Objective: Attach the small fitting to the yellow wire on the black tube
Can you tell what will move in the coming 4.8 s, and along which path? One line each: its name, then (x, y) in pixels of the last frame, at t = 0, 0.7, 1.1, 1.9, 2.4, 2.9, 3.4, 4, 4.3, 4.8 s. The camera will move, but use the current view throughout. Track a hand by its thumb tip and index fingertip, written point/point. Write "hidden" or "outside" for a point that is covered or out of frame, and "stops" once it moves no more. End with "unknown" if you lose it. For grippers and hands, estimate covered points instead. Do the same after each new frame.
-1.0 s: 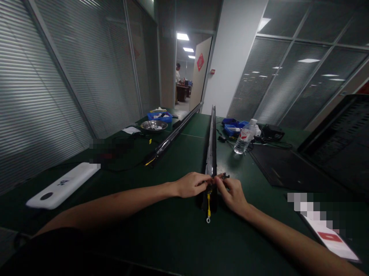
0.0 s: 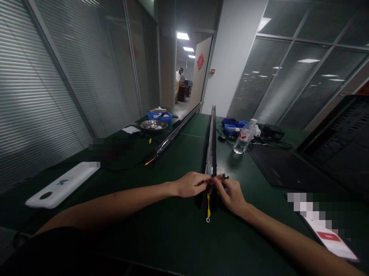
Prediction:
right hand: (215, 181)/(214, 188) (215, 180)/(215, 189) (215, 182)/(213, 189) (215, 180)/(214, 188) (215, 179)/(217, 189) (214, 181)/(215, 190) (219, 179)/(215, 178) (220, 177)/(217, 174) stops

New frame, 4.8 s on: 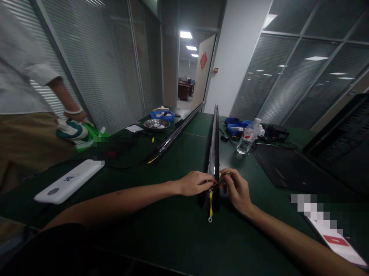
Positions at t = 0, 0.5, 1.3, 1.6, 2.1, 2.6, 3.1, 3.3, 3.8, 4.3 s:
right hand: (225, 176)/(221, 174) (223, 177)/(220, 174) (226, 177)/(222, 179) (224, 177)/(220, 178) (226, 178)/(222, 183) stops

